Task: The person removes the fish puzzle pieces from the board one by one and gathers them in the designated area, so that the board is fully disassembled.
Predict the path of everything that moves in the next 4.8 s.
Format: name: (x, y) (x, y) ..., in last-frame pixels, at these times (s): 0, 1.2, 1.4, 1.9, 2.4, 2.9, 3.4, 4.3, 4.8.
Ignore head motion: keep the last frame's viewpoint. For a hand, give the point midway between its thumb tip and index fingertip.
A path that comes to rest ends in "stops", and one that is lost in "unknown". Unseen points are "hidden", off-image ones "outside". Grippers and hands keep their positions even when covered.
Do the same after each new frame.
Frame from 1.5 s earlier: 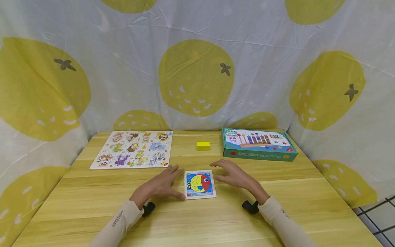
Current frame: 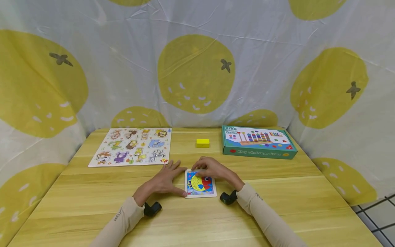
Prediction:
blue corner puzzle piece with yellow patch: (191, 176) (192, 176) (192, 176) (192, 176) (192, 176) (191, 175) (192, 176) (194, 176) (206, 170)
right hand: (189, 173) (190, 176) (190, 176) (191, 176) (190, 174) (188, 174) (189, 175) (191, 173) (203, 169)

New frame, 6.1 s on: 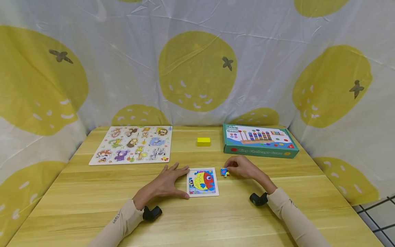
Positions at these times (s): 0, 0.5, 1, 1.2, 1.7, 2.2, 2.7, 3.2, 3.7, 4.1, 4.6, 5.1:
right hand: (222, 170) (221, 170) (220, 168) (217, 166) (202, 167) (196, 171) (194, 174) (194, 174) (194, 173) (195, 170) (197, 172) (198, 172)

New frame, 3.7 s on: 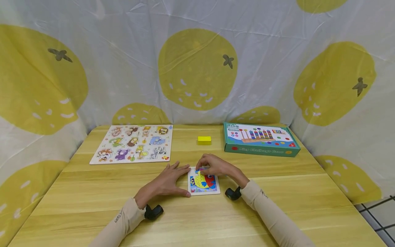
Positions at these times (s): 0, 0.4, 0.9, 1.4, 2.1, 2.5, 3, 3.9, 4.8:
yellow, blue and red edge puzzle piece: (201, 172) (201, 172) (202, 172) (202, 172) (201, 172) (202, 170) (219, 163) (237, 170) (237, 170)
right hand: (194, 172) (195, 169) (198, 171) (198, 171) (198, 171) (200, 169) (217, 164) (237, 169) (237, 170)

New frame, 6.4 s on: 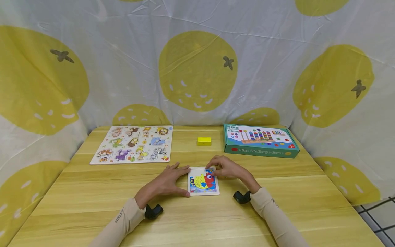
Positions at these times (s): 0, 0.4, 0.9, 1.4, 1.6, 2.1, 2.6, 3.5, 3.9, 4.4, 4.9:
blue and red corner puzzle piece: (210, 173) (211, 174) (210, 174) (210, 173) (211, 173) (210, 173) (210, 173) (210, 173) (210, 172) (217, 164) (240, 162)
right hand: (205, 173) (205, 175) (206, 176) (206, 176) (206, 176) (205, 176) (205, 171) (206, 173) (206, 172) (214, 166) (237, 163)

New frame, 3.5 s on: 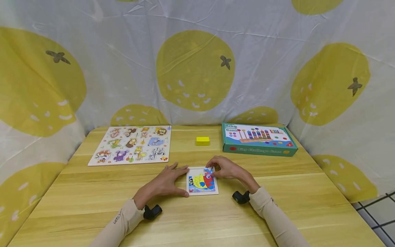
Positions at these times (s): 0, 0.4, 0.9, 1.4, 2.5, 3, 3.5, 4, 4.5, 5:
blue and red corner puzzle piece: (209, 172) (209, 172) (216, 163) (238, 161) (249, 170) stops
right hand: (205, 173) (205, 171) (212, 165) (236, 162) (247, 170) (247, 171) (247, 171) (242, 165) (211, 166) (196, 176)

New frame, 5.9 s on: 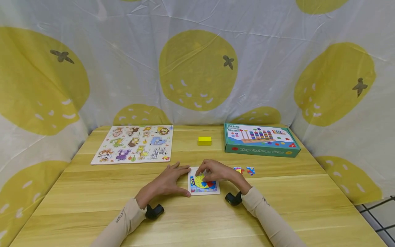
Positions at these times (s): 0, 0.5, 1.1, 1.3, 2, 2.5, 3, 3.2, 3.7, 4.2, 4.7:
yellow fish-tail puzzle piece: (195, 180) (195, 181) (195, 180) (195, 180) (195, 179) (195, 177) (211, 169) (219, 170) (228, 179) (230, 182) (230, 182)
right hand: (195, 180) (195, 180) (194, 180) (194, 180) (194, 179) (195, 176) (210, 169) (218, 170) (227, 178) (230, 181) (229, 182)

